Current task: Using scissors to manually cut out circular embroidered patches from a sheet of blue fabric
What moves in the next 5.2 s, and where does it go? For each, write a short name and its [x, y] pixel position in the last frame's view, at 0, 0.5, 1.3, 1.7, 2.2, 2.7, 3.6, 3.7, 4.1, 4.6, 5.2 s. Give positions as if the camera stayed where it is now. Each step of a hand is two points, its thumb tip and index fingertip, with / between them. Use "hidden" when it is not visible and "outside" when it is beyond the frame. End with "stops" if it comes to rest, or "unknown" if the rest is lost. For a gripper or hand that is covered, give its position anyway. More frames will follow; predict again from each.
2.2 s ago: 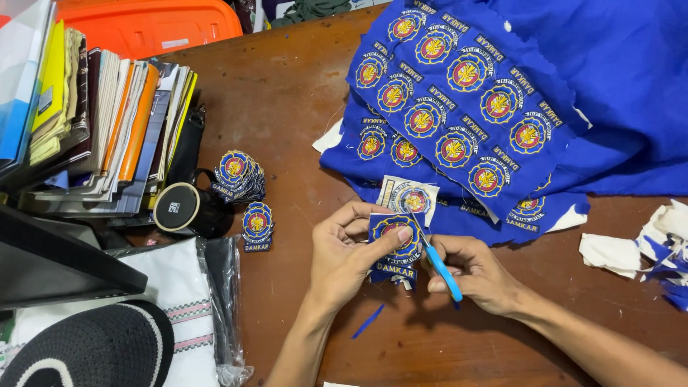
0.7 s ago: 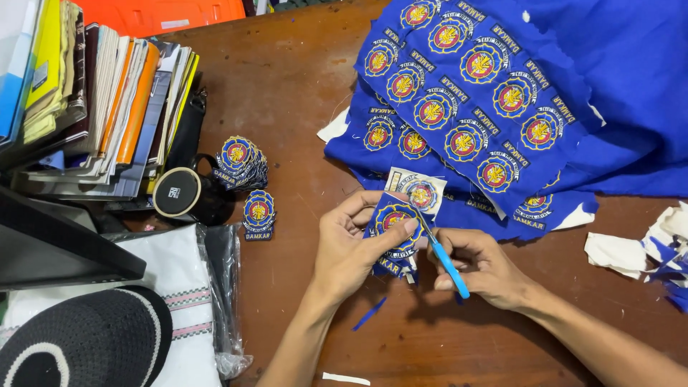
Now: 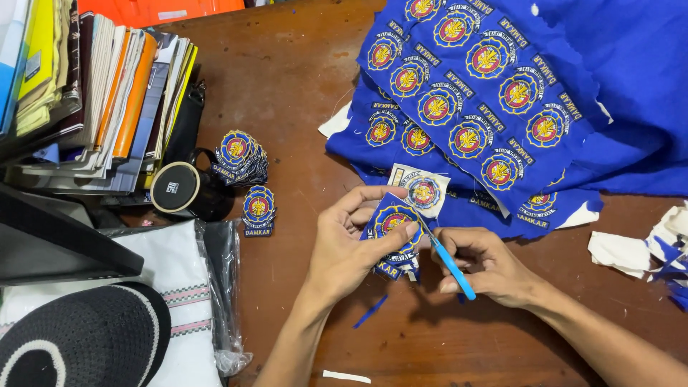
blue embroidered DAMKAR patch piece: [394, 230] [393, 234] [391, 241] [389, 243] [385, 241] [386, 227] [395, 231] [396, 231] [400, 235] [406, 241] [415, 234]
left hand: [416, 228]/[403, 192] [413, 233]/[400, 191] [409, 243]/[400, 194] [403, 251]/[399, 198] [398, 246]/[395, 194] [404, 232]/[397, 196] [412, 235]/[403, 207] [414, 236]/[403, 202] [417, 224]/[406, 217] [423, 229]/[414, 229] [431, 221]/[422, 219]
right hand: [435, 289]/[450, 277] [436, 294]/[451, 280] [441, 304]/[453, 285] [440, 308]/[459, 285] [437, 305]/[446, 288] [433, 300]/[441, 279] [431, 302]/[439, 280] [431, 304]/[439, 280] [425, 294]/[433, 276] [438, 299]/[435, 281] [441, 288]/[435, 275]

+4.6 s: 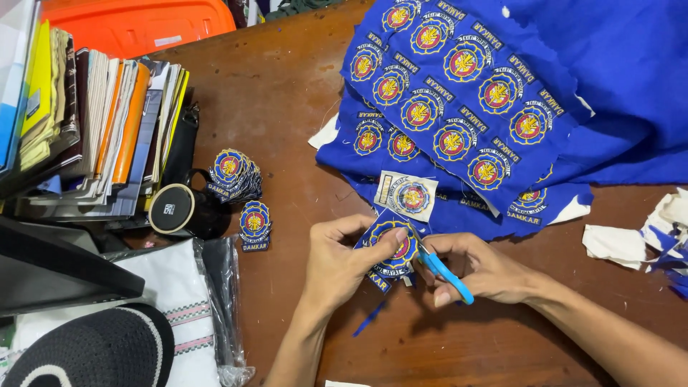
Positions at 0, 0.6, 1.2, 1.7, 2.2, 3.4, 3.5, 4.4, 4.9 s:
left hand: [408, 233]/[400, 233] [414, 225]/[406, 223] [413, 226]/[405, 221] [415, 223]/[406, 218] [413, 221]/[405, 216] [413, 226]/[403, 222] stops
right hand: [428, 302]/[427, 283] [429, 290]/[425, 277] [425, 289]/[432, 272] [423, 284]/[433, 269] [425, 285]/[430, 272] [429, 291]/[434, 270] [431, 292]/[434, 273] [418, 285]/[430, 272] [423, 291]/[431, 277]

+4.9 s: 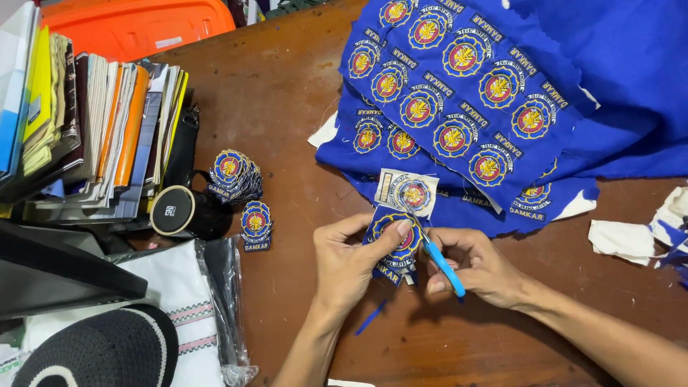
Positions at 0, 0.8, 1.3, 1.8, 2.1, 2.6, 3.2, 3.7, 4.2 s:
blue-handled scissors: [433, 252] [432, 254] [433, 253] [435, 256] [434, 257] [435, 258] [437, 261] stops
blue embroidered DAMKAR patch piece: [393, 241] [391, 241] [390, 242] [389, 244] [387, 245] [385, 246] [386, 249] stops
left hand: [410, 226]/[400, 219] [408, 230]/[397, 224] [409, 230]/[399, 224] [409, 235]/[399, 227] [403, 238]/[394, 228] [403, 241]/[395, 232] [403, 248]/[395, 237] stops
right hand: [423, 290]/[432, 276] [424, 294]/[434, 279] [426, 295]/[436, 279] [427, 298]/[436, 278] [425, 299]/[437, 281] [424, 300]/[439, 282] [432, 305]/[446, 283] [439, 309]/[449, 287] [438, 312]/[443, 288]

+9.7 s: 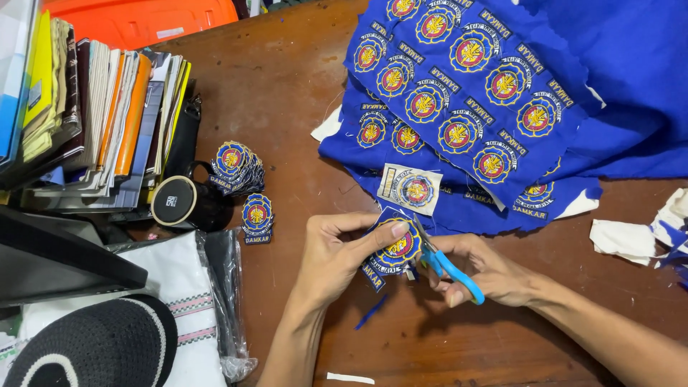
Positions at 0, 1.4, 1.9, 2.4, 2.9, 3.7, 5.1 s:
blue-handled scissors: [439, 259] [434, 256] [430, 252] [437, 240] [428, 246] [431, 251] [430, 255]
blue embroidered DAMKAR patch piece: [394, 243] [396, 242] [383, 239] [374, 232] [366, 226] [369, 229] [377, 209]
left hand: [412, 228]/[407, 221] [411, 227]/[406, 218] [399, 224]/[393, 217] [390, 219]/[382, 210] [383, 217]/[376, 203] [385, 226]/[379, 207] [395, 224]/[379, 198]
right hand: [439, 302]/[428, 281] [417, 295]/[425, 284] [411, 289]/[435, 285] [426, 272]/[443, 261] [422, 273]/[428, 263] [427, 286]/[437, 278] [428, 292]/[433, 277]

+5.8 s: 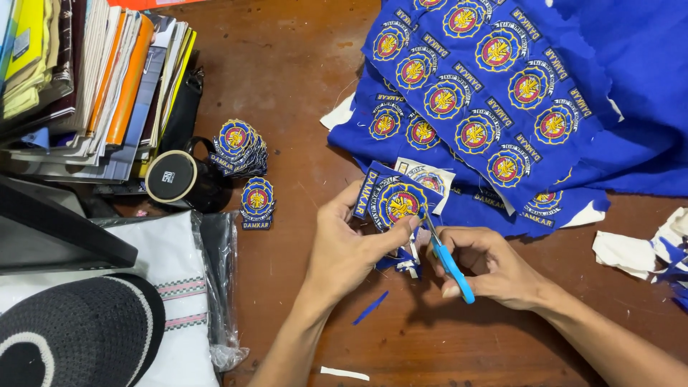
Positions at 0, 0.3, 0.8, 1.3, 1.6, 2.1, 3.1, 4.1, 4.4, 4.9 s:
left hand: [417, 221]/[400, 195] [418, 219]/[401, 195] [419, 217]/[400, 191] [418, 217]/[402, 193] [419, 215]/[404, 193] [422, 220]/[405, 195] [432, 226]/[411, 206] [431, 219]/[410, 204] [430, 219]/[409, 201] [427, 213]/[406, 197]

